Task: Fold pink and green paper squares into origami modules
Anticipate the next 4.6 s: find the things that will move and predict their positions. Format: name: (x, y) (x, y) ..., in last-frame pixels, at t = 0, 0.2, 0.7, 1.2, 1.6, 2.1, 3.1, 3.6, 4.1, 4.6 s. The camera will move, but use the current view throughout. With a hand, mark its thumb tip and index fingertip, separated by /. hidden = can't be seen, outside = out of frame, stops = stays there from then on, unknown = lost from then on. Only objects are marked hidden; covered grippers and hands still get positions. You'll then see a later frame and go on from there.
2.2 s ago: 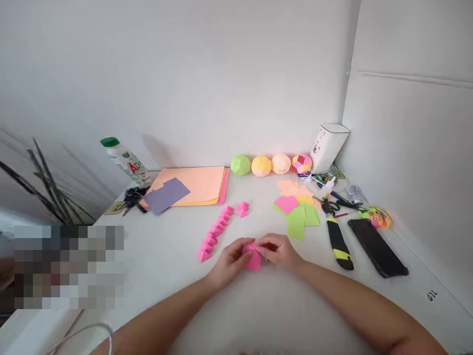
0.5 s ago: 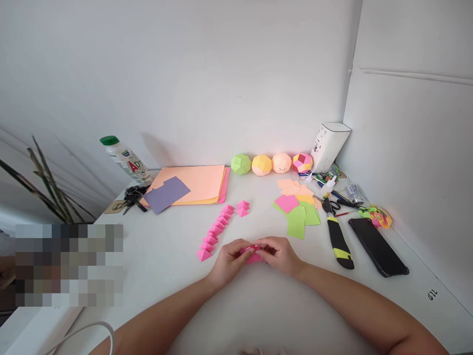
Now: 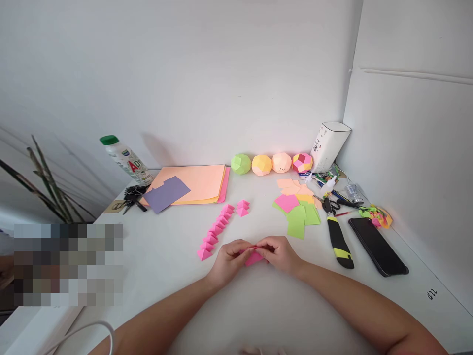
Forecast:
pink origami paper piece: (254, 256) (254, 257) (254, 256) (254, 256) (254, 261) (255, 260) (255, 260) (255, 245) (253, 247) (252, 249)
left hand: (253, 249)/(259, 251) (253, 250)/(259, 252) (254, 249)/(258, 253) (254, 250)/(258, 254) (255, 251)/(249, 261) (253, 249)/(253, 253) (255, 250)/(250, 260) (248, 241)/(246, 253) (252, 244)/(252, 244) (253, 250)/(253, 235)
right hand: (257, 249)/(254, 252) (257, 248)/(254, 253) (257, 249)/(253, 252) (257, 250)/(257, 257) (259, 255)/(260, 259) (259, 255)/(264, 258) (258, 254)/(262, 259) (258, 247)/(257, 248) (258, 247)/(251, 238) (258, 248)/(253, 239)

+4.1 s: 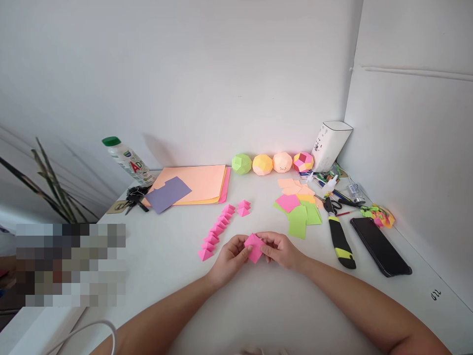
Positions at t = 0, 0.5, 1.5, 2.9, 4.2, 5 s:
left hand: (253, 244)/(253, 244) (254, 250)/(254, 235) (254, 250)/(257, 243) (255, 251)/(262, 252) (253, 251)/(262, 251) (254, 251)/(259, 254)
right hand: (259, 247)/(252, 239) (259, 248)/(254, 239) (259, 249)/(255, 246) (259, 251)/(254, 249) (256, 250)/(259, 251) (257, 251)/(260, 255)

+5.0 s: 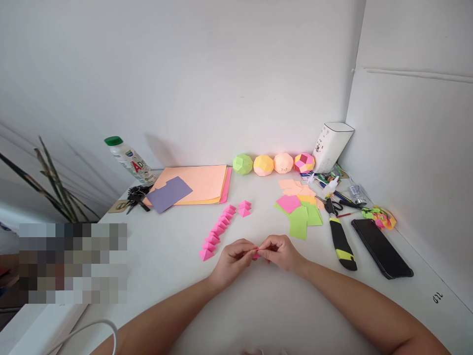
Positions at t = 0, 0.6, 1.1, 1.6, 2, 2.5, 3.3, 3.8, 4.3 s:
pink origami paper piece: (256, 254) (257, 256) (256, 245) (255, 246) (255, 247) (253, 249) (254, 248) stops
left hand: (255, 251)/(260, 255) (256, 248)/(241, 261) (255, 245)/(255, 260) (254, 241)/(252, 255) (255, 242)/(255, 247) (254, 241)/(255, 252) (256, 243)/(255, 254) (256, 245)/(261, 253) (256, 247)/(262, 253)
right hand: (258, 251)/(261, 255) (260, 252)/(265, 254) (264, 254)/(259, 259) (263, 255)/(257, 251) (266, 253)/(255, 251) (263, 252)/(251, 252) (261, 258)/(252, 258) (260, 248)/(260, 254) (259, 249)/(258, 257)

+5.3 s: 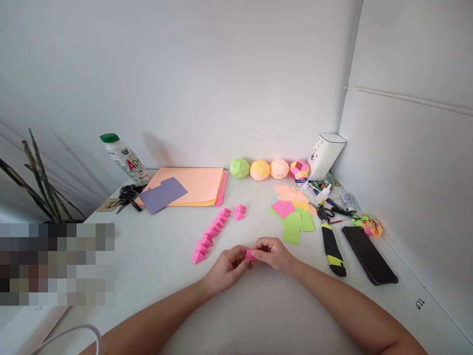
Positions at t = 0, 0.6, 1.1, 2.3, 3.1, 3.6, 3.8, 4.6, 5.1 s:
left hand: (250, 259)/(255, 259) (251, 256)/(247, 264) (251, 253)/(249, 263) (251, 251)/(246, 260) (250, 250)/(254, 253) (250, 255)/(254, 247) (250, 254)/(257, 248) (250, 254)/(254, 241) (252, 250)/(246, 260)
right hand: (251, 253)/(253, 257) (251, 252)/(253, 257) (253, 259)/(258, 260) (254, 255)/(258, 253) (252, 259)/(251, 262) (253, 258)/(251, 259) (252, 255)/(256, 251) (253, 254)/(249, 244) (251, 255)/(253, 259)

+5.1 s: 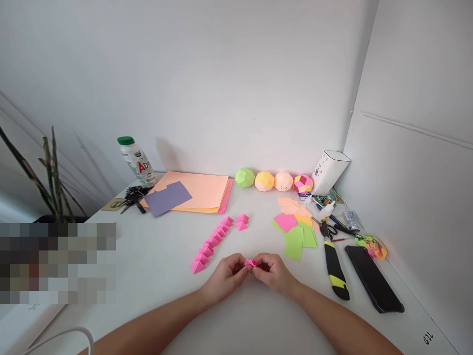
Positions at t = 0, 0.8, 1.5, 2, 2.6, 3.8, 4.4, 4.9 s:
left hand: (253, 264)/(246, 274) (251, 266)/(245, 279) (252, 268)/(244, 280) (250, 271)/(236, 279) (252, 269)/(246, 280) (249, 270)/(258, 261) (248, 271)/(254, 255) (250, 272)/(245, 280)

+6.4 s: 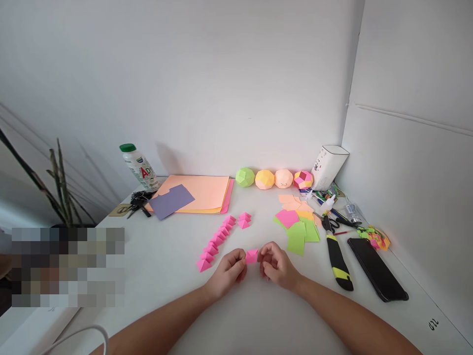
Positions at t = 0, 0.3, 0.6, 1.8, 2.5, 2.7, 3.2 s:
left hand: (248, 260)/(241, 268) (250, 259)/(244, 271) (249, 255)/(246, 261) (252, 253)/(254, 260) (249, 251)/(253, 253) (251, 254)/(253, 260) (251, 263)/(255, 253)
right hand: (264, 267)/(262, 258) (260, 265)/(254, 262) (260, 262)/(255, 262) (260, 260)/(256, 254) (259, 257)/(261, 261) (259, 257)/(261, 261) (263, 251)/(263, 255)

